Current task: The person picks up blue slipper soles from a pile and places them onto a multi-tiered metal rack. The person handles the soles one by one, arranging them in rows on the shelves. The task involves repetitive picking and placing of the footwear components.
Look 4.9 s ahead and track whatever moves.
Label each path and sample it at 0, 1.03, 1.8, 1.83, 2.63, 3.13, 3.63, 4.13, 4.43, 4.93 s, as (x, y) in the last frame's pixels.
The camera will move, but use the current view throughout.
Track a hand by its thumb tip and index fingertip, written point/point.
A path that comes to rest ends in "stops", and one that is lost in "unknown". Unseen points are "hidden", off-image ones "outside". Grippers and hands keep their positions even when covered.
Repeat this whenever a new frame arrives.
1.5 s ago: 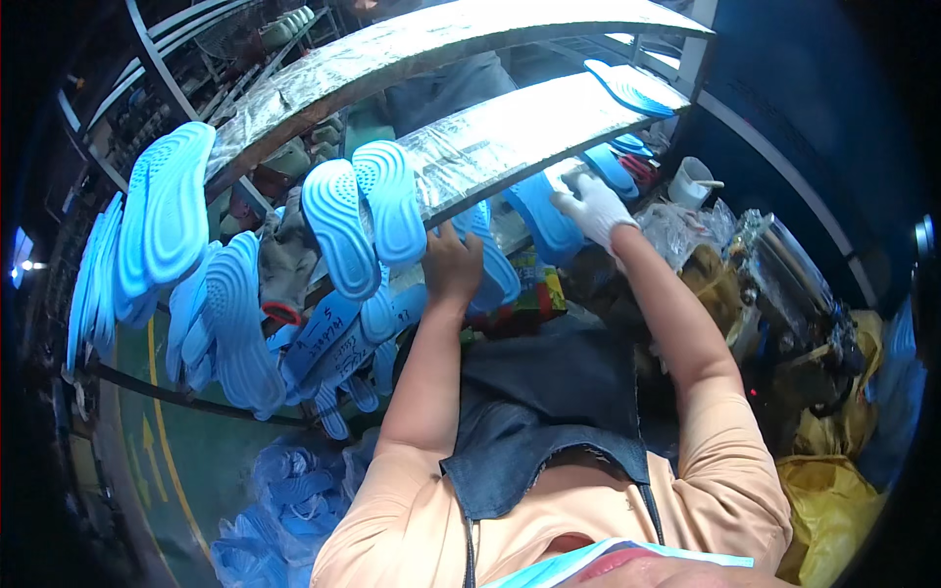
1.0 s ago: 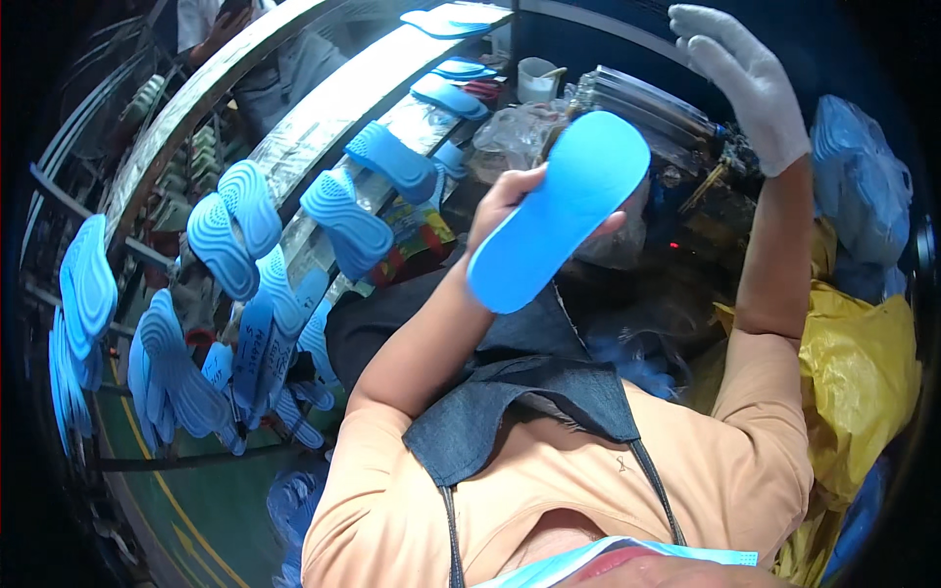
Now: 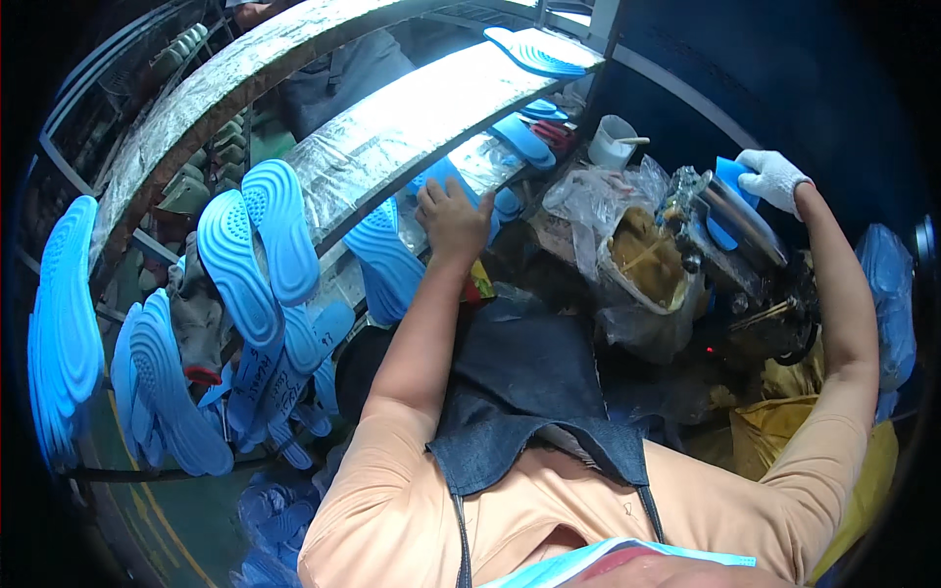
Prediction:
blue foam insole: (731, 198) (484, 65) (502, 71) stops
blue foam insole: (453, 194) (457, 191) (715, 284) (716, 290) (717, 248) (732, 152) (462, 90) (476, 102) (467, 92) (467, 92)
blue foam insole: (385, 257) (385, 257) (385, 257) (385, 257) (385, 257) (385, 257) (385, 257) (399, 266) (396, 265) (656, 330)
left hand: (490, 199)/(449, 183) (492, 207)/(454, 185) (659, 322)/(683, 240) (664, 329)/(687, 251) (590, 275)/(586, 254) (418, 246)/(359, 230) (423, 243)/(366, 223) (421, 249)/(366, 227) (404, 249)/(357, 226) (642, 312)/(675, 271)
right hand: (746, 180)/(740, 175) (493, 79)/(492, 33) (777, 168)/(774, 141) (779, 172)/(776, 144) (747, 205)/(734, 197) (744, 130)/(730, 122) (473, 56)/(479, 67) (435, 100)/(441, 67) (454, 71)/(470, 35) (752, 144)/(748, 111)

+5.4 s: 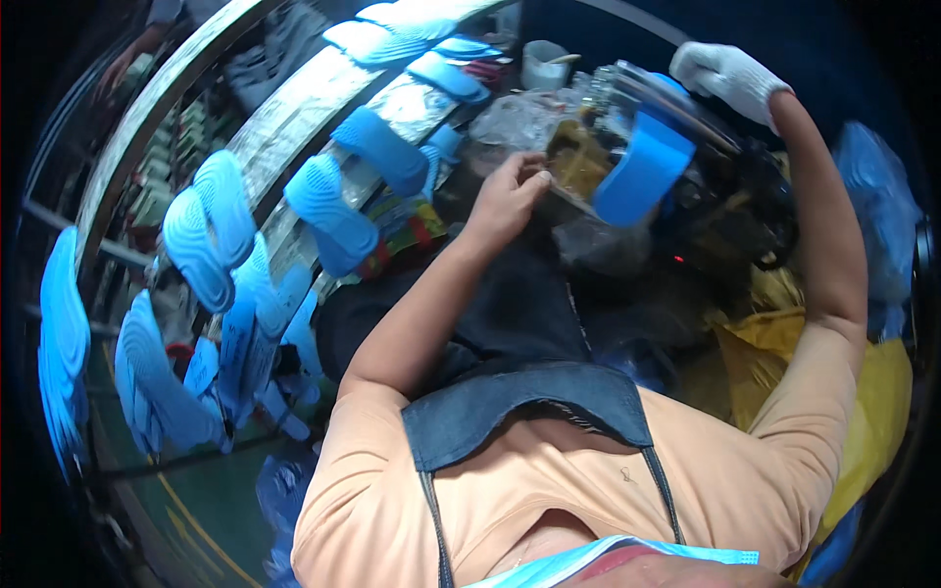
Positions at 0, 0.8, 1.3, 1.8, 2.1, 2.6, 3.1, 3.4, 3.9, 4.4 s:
blue foam insole: (647, 159) outside (348, 75) (322, 91) stops
blue foam insole: (381, 148) (381, 148) (381, 148) (387, 156) (386, 149) (385, 175) (634, 233) (627, 177) (665, 129) (435, 19)
left hand: (544, 169)/(540, 158) (434, 145)/(387, 137) (431, 148)/(382, 139) (406, 150)/(370, 137) (421, 153)/(385, 142) (388, 159)/(383, 149) (599, 222)/(634, 190) (580, 178)/(603, 184) (370, 196)/(334, 188) (367, 202)/(316, 197)
right hand: (697, 82)/(683, 79) outside (333, 48)/(339, 42) (366, 21)/(362, 14) (520, 25)/(511, 16) (683, 67)/(663, 42) (733, 78)/(716, 54) (684, 68)/(673, 58) (677, 96)/(669, 94) outside

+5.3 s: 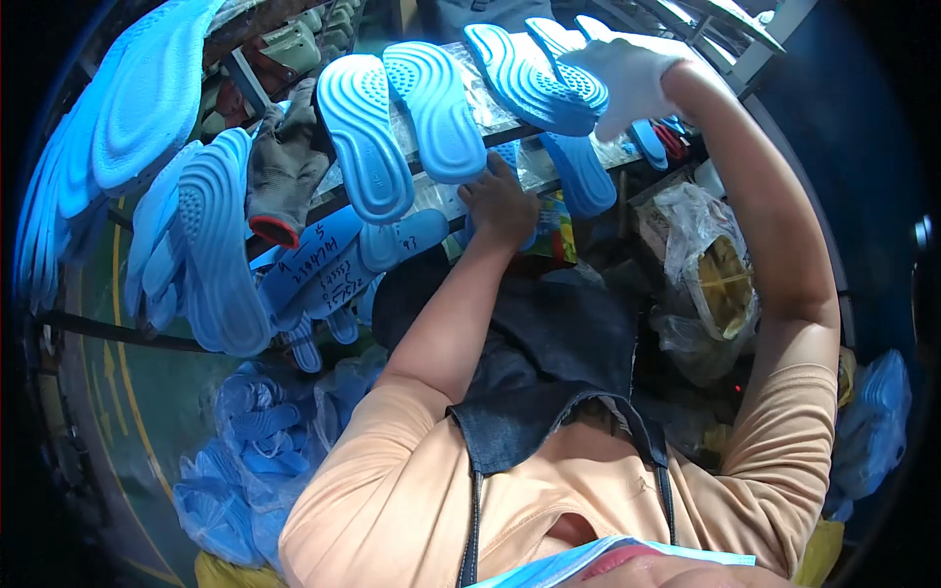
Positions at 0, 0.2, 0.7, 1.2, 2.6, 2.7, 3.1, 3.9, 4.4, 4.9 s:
blue foam insole: (500, 184) (501, 177) (659, 246) (771, 341) (709, 72) (694, 69) (700, 67) (707, 68) stops
blue foam insole: (579, 172) (579, 172) (579, 172) (579, 172) (579, 172) (579, 172) (598, 176) (801, 330) (800, 351) (795, 290)
left hand: (533, 194)/(488, 156) (528, 193)/(486, 154) (632, 235)/(656, 207) (757, 317)/(771, 334) (609, 179)/(579, 166) (608, 179)/(580, 170) (589, 183)/(579, 173) (713, 299)/(735, 245) (737, 309)/(740, 303) (529, 180)/(492, 146)
right hand: (609, 118)/(569, 55) (575, 136)/(550, 58) (744, 167)/(746, 119) (842, 271)/(847, 244) (713, 56)/(722, 68) (698, 69)/(719, 76) (704, 81)/(725, 72) (863, 259)/(869, 232) (833, 273)/(831, 258) (805, 271)/(798, 263)

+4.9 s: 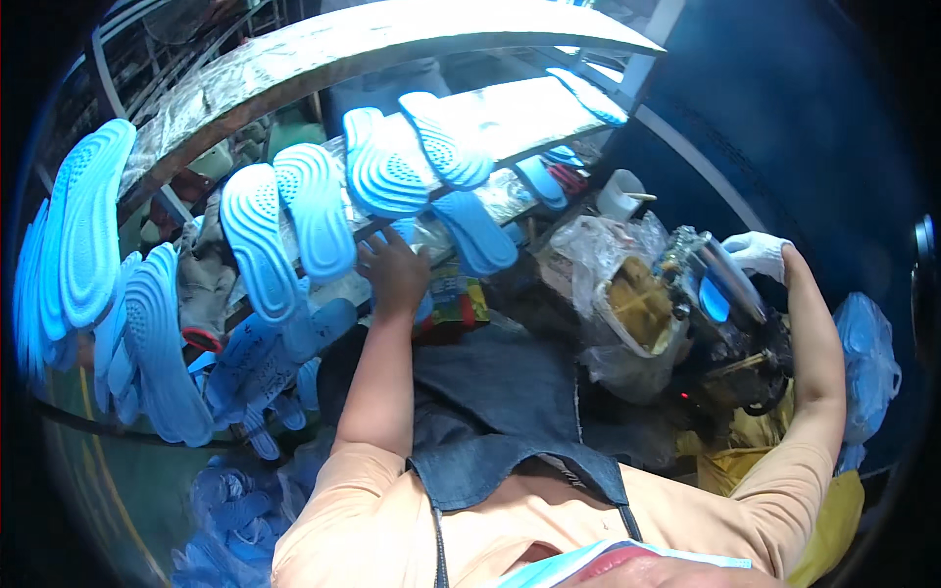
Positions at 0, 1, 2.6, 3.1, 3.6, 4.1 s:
blue foam insole: (715, 291) (567, 113) (672, 129) stops
blue foam insole: (406, 265) (412, 278) (455, 218) (694, 381) (705, 380) (704, 379)
left hand: (433, 250)/(395, 225) (430, 266)/(397, 244) (429, 246)/(419, 228) (647, 331)/(680, 299) (669, 340)/(698, 313) (677, 342)/(700, 311)
right hand: (732, 266)/(725, 260) (565, 91)/(577, 94) (705, 192)/(715, 175) (777, 245)/(786, 232) (772, 253)/(779, 233) (774, 258)/(781, 240)

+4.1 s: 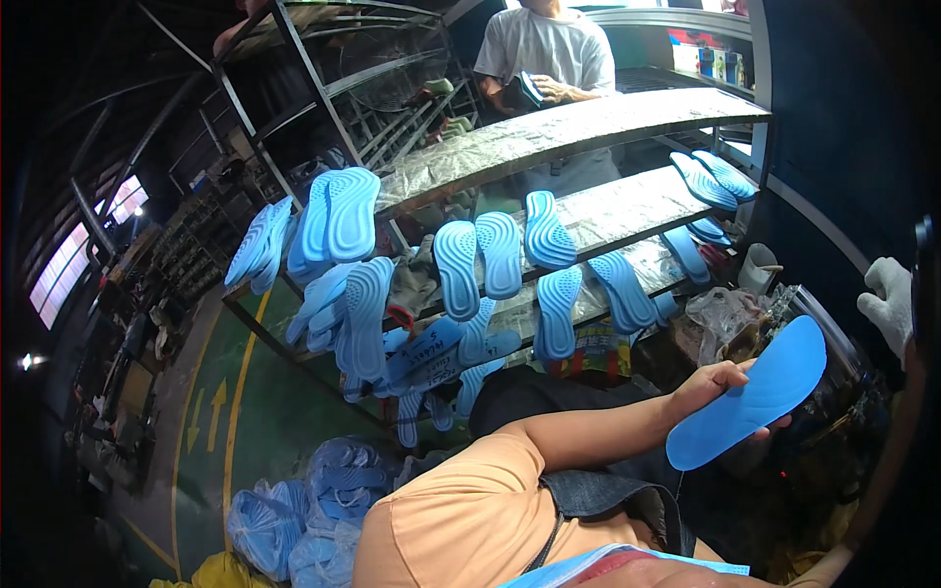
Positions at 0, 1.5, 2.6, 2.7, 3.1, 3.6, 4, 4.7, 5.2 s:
blue foam insole: (750, 394) (750, 400) (822, 370) (833, 364) (804, 210) (709, 202) (700, 199) (684, 183) (684, 183)
blue foam insole: (623, 291) (623, 291) (623, 291) (623, 291) (623, 291) (623, 291) (624, 280) (658, 306) (776, 395)
left hand: (753, 378)/(790, 359) (747, 382)/(784, 366) (680, 326)/(674, 311) (670, 312)/(660, 295) (669, 299)/(656, 282) (662, 306)/(652, 279) (658, 305)/(640, 272) (653, 315)/(687, 280) (772, 394)/(794, 392)
right hand: (868, 303)/(878, 285) (869, 304)/(878, 296) (838, 322)/(836, 319) (843, 325)/(841, 321) (804, 185)/(808, 186) (697, 162)/(711, 162) (676, 205)/(687, 180) (803, 233)/(805, 209) (864, 302)/(867, 279)

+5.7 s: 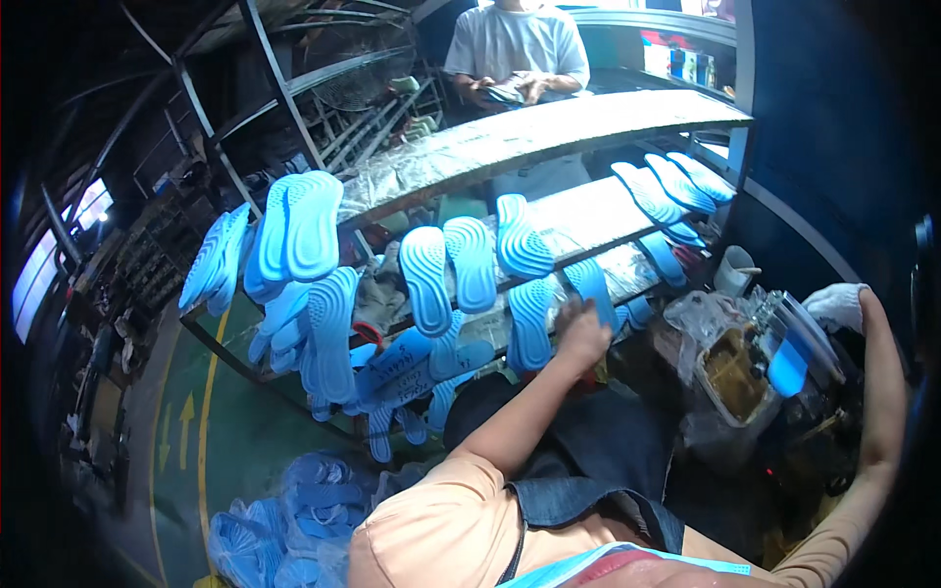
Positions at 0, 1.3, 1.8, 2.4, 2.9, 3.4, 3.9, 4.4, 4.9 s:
blue foam insole: (790, 360) (615, 194) (625, 208) (615, 206) stops
blue foam insole: (531, 323) (531, 323) (533, 319) (526, 309) (702, 386) (776, 373) (801, 333) (697, 209) (568, 218)
left hand: (607, 324)/(589, 303) (555, 330)/(525, 302) (554, 327)/(528, 299) (536, 311)/(517, 292) (694, 365)/(737, 360) (712, 362)/(722, 379) (641, 352)/(645, 350) (623, 357)/(628, 352) (619, 353)/(623, 347)
right hand: (806, 319)/(801, 316) (614, 166)/(622, 162) (592, 201)/(616, 183) (636, 188)/(653, 172) (807, 262)/(817, 235) (825, 314)/(818, 309) (822, 324)/(818, 321) (728, 181)/(722, 181) (577, 188)/(589, 189)

